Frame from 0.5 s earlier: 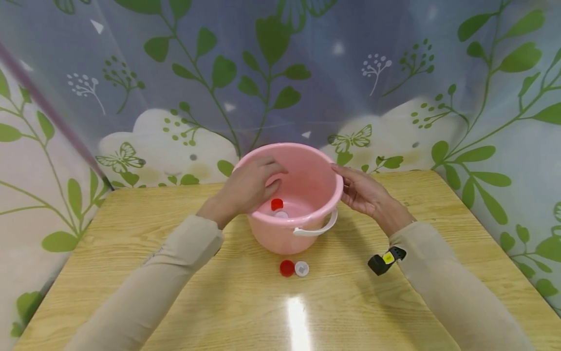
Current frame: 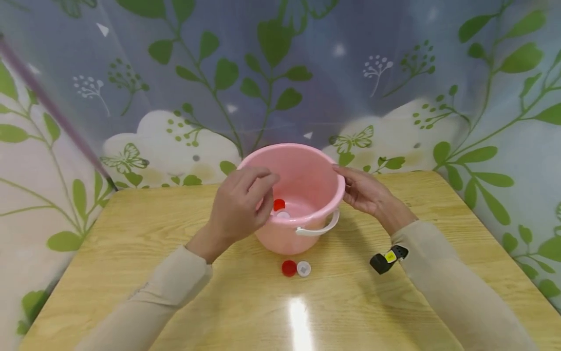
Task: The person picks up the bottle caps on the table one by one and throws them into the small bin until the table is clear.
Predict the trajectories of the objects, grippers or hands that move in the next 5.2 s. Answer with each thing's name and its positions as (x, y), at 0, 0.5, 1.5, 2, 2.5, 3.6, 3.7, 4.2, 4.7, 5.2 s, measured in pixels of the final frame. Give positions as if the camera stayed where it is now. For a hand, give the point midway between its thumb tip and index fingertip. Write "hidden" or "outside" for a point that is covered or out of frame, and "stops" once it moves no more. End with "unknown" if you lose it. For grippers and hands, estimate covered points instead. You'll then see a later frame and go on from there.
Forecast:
red bottle cap: (288, 268) hidden hidden (280, 276) (280, 278) (275, 276) (274, 276) (268, 273) (260, 224) (276, 176)
left hand: (275, 183) (307, 259) (289, 266) (277, 272) (278, 273) (274, 275) (274, 272) (271, 273) (266, 231) (284, 182)

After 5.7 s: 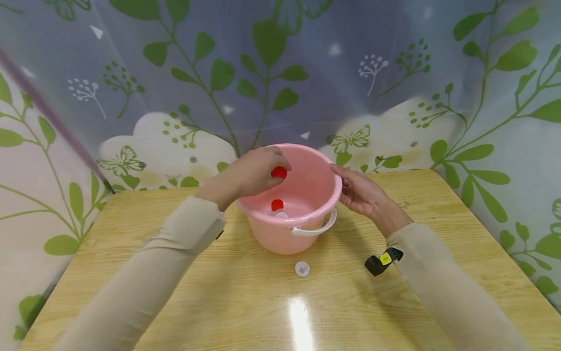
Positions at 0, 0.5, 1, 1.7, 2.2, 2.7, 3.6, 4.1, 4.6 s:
red bottle cap: (279, 173) (281, 213) stops
left hand: (287, 176) (291, 179) (299, 192) (319, 263) (313, 272) (303, 265) (302, 269) (304, 278) (320, 266)

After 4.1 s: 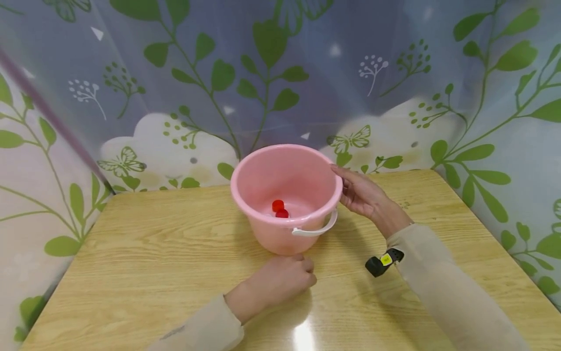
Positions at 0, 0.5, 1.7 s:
left hand: (305, 279) (321, 267) (288, 184)

